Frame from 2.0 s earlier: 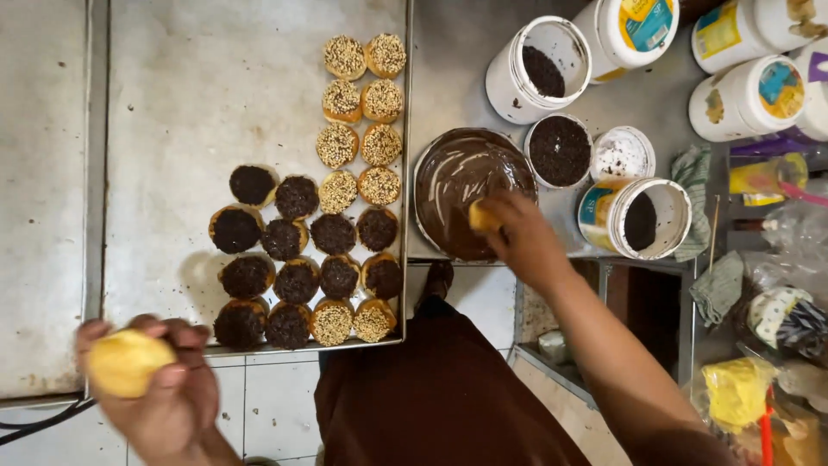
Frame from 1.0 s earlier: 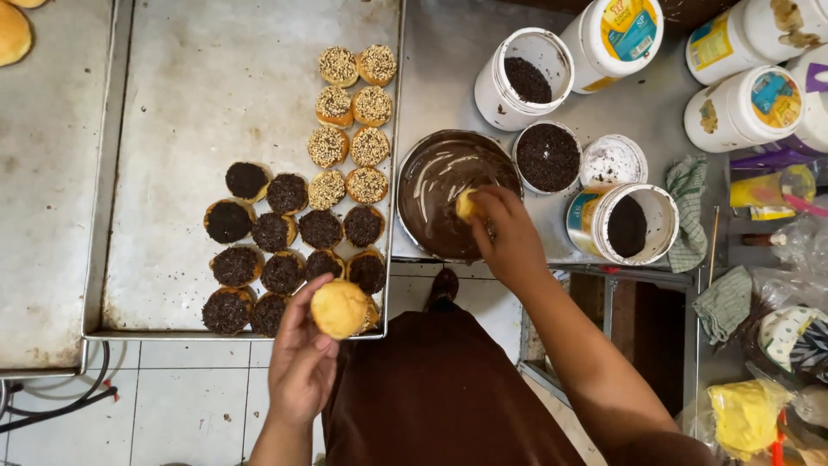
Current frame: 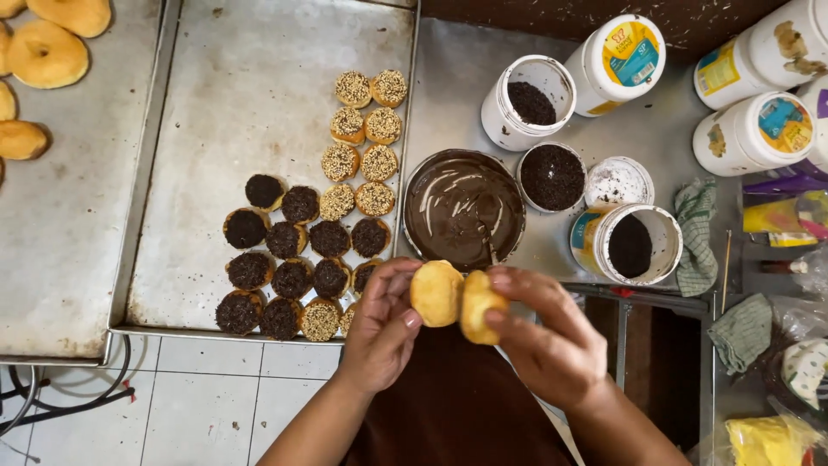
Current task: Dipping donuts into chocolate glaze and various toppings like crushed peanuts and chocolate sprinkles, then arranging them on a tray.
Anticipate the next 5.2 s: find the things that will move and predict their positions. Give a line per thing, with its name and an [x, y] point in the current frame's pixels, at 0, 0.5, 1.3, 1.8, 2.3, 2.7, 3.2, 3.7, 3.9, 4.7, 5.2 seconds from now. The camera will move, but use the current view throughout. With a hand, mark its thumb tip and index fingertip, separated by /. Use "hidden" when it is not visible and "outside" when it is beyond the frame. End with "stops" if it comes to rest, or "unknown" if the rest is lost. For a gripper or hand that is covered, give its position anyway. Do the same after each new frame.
small round donut: [481, 308] [483, 290] [476, 319] [514, 286] [542, 289] [713, 239] [619, 234] [662, 236] [655, 234] [280, 143] [299, 153]
small round donut: [436, 293] [443, 303] [441, 309] [494, 290] [525, 305] [471, 344] [475, 349] [454, 345] [435, 346] [252, 398] [250, 392]
left hand: [421, 315]/[417, 269] [434, 317]/[430, 279] [427, 321]/[436, 280] [483, 322]/[502, 282] [510, 330]/[539, 294] [469, 365]/[480, 332] [465, 364]/[484, 337] [443, 365]/[461, 333] [425, 363]/[441, 333] [251, 414]/[250, 382] [250, 407]/[238, 380]
right hand: [498, 317]/[492, 308] [489, 319]/[482, 308] [493, 333]/[485, 321] [519, 302]/[512, 269] [551, 305]/[546, 274] [703, 255]/[727, 240] [625, 236]/[617, 223] [674, 245]/[671, 225] [669, 242]/[661, 214] [291, 125]/[281, 132] [299, 129]/[283, 147]

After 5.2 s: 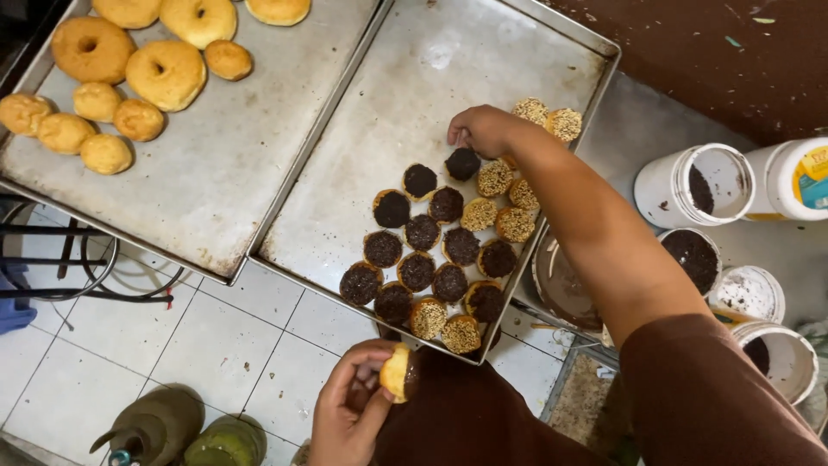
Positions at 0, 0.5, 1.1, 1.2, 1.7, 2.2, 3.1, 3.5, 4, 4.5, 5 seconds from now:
small round donut: [399, 373] [487, 329] [616, 340] [650, 355] [695, 409] [728, 415] [734, 355] [801, 374] [758, 303] [493, 128] [471, 142]
left hand: [393, 386]/[393, 358] [474, 348]/[471, 316] [574, 339]/[575, 309] [534, 256]/[537, 242] [482, 133]/[476, 152] [478, 149]/[479, 163] [502, 176]/[515, 163] [524, 270]/[525, 240] [465, 328]/[468, 296] [346, 358]/[358, 329] [262, 328]/[279, 306]
right hand: [477, 138]/[452, 148] [540, 257]/[526, 239] [633, 375]/[645, 328] [663, 389]/[678, 341] [721, 446]/[731, 399] [751, 453]/[762, 411] [754, 374]/[742, 354] [823, 385]/[823, 363] [801, 331]/[765, 291] [520, 111]/[505, 109] [478, 111]/[467, 121]

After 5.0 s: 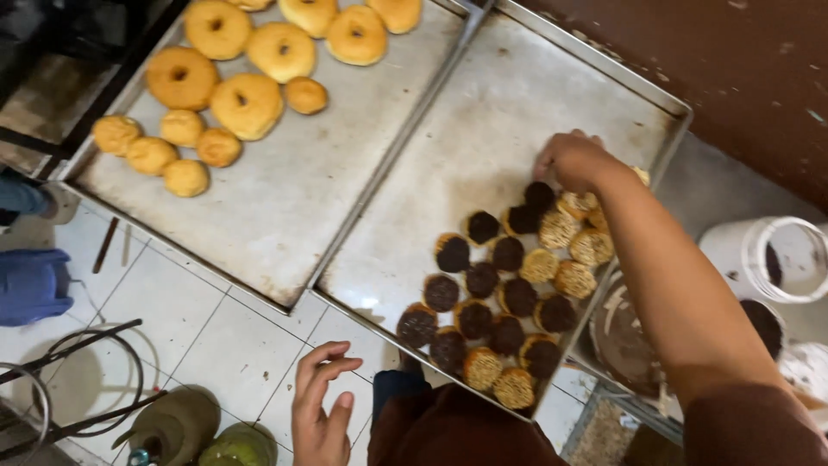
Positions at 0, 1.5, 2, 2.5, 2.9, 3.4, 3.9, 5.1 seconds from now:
small golden-brown donut: [305, 95] [682, 358] [636, 347] [633, 344] [692, 348] [747, 399] outside outside
small round donut: [219, 146] [269, 275] [440, 374] [475, 386] [524, 394] [616, 420] [681, 435] [660, 444]
left hand: [349, 389]/[362, 363] [289, 286]/[283, 253] [480, 404]/[447, 349] [487, 415]/[483, 355] [519, 419]/[527, 367] [610, 446]/[613, 386] [675, 461]/[675, 407] [673, 458]/[688, 427]
right hand: [553, 168]/[538, 175] [675, 374]/[696, 341] [644, 361]/[641, 336] [640, 359]/[637, 335] [689, 372]/[704, 349] [772, 430]/[764, 383] outside outside

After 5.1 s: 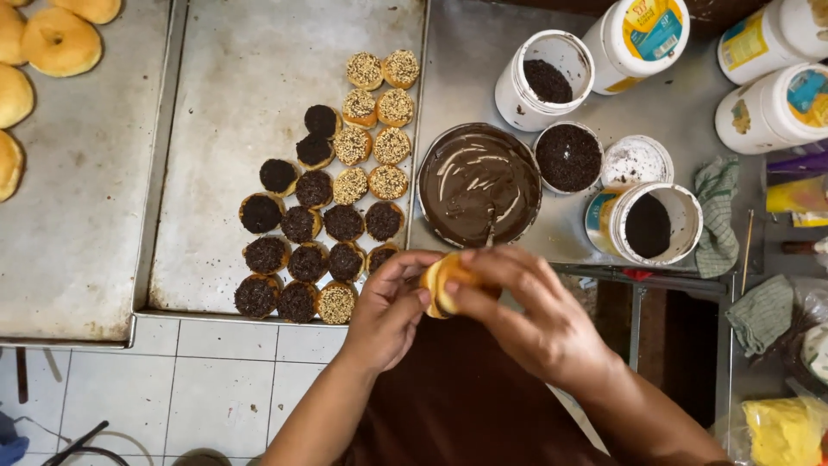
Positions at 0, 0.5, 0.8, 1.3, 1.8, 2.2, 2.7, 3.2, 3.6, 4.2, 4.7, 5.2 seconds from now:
small golden-brown donut: [455, 283] [493, 257] [453, 298] [527, 265] [710, 217] [637, 217] [698, 221] [487, 137] [283, 114] [275, 141] stops
small round donut: [433, 289] [438, 278] [433, 263] [515, 284] [491, 314] [506, 321] [471, 318] [379, 330] [290, 373] [293, 344] [514, 264] [659, 221]
left hand: [433, 295]/[435, 262] [419, 287]/[423, 252] [418, 275]/[417, 246] [511, 320]/[537, 285] [492, 330]/[512, 304] [507, 336]/[528, 313] [469, 333]/[486, 307] [369, 347]/[381, 316] [278, 393]/[283, 365] [283, 362]/[260, 339] [504, 287]/[486, 252] [517, 296]/[521, 273]
right hand: [474, 302]/[455, 286] [499, 273]/[490, 254] [471, 321]/[448, 304] [539, 282]/[527, 255] [707, 228]/[726, 207] [635, 220]/[634, 212] [715, 229]/[711, 205] [511, 150]/[484, 120] [296, 85]/[280, 89] [321, 123]/[281, 117] [536, 291]/[541, 238] [667, 235]/[663, 216]

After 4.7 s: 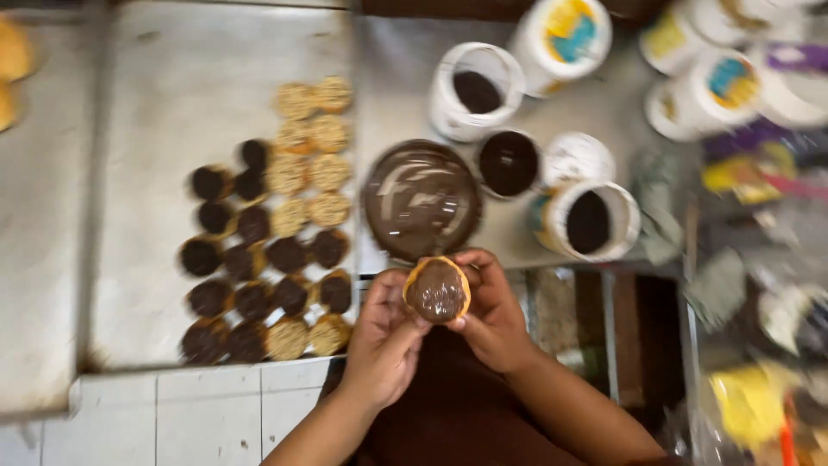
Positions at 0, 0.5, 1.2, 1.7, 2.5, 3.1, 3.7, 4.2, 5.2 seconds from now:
small round donut: [437, 291] [599, 219] [602, 215] [565, 194] [203, 144] stops
small round donut: outside outside outside outside outside outside [107, 273] [406, 219] [404, 213]
small round donut: outside outside outside outside outside outside hidden hidden [188, 320]
left hand: [427, 318]/[407, 284] [446, 322]/[448, 299] [433, 332]/[437, 310] [408, 342]/[406, 320] outside outside outside unknown
right hand: [452, 322]/[458, 264] [600, 234]/[595, 216] [609, 228]/[599, 218] [595, 195]/[564, 171] [231, 121]/[227, 128] outside [63, 305]/[63, 249] [393, 235]/[397, 199] [402, 227]/[394, 200]

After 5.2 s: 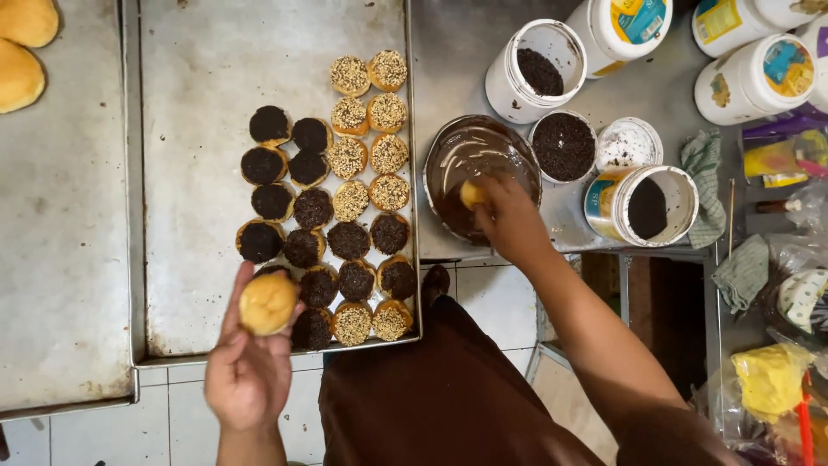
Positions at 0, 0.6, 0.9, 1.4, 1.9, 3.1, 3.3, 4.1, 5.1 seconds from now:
small round donut: [474, 194] [528, 211] [519, 272] [507, 281] [538, 195] [502, 207] [490, 264] [456, 306] [688, 196]
small round donut: [268, 303] [414, 271] [443, 268] [452, 278] [424, 270] [415, 261] [432, 255] [430, 265] [455, 320]
left hand: [245, 332]/[252, 268] [390, 290]/[394, 246] [422, 288]/[422, 243] [446, 292]/[446, 254] [413, 290]/[413, 250] [399, 279]/[400, 241] [416, 274]/[416, 234] [424, 285]/[424, 251] [470, 341]/[494, 313]
right hand: [478, 208]/[472, 181] [543, 230]/[539, 195] [528, 301]/[544, 258] [512, 306]/[506, 291] [535, 215]/[535, 190] [523, 222]/[511, 185] [504, 288]/[512, 246] [478, 338]/[456, 321] [686, 211]/[698, 192]

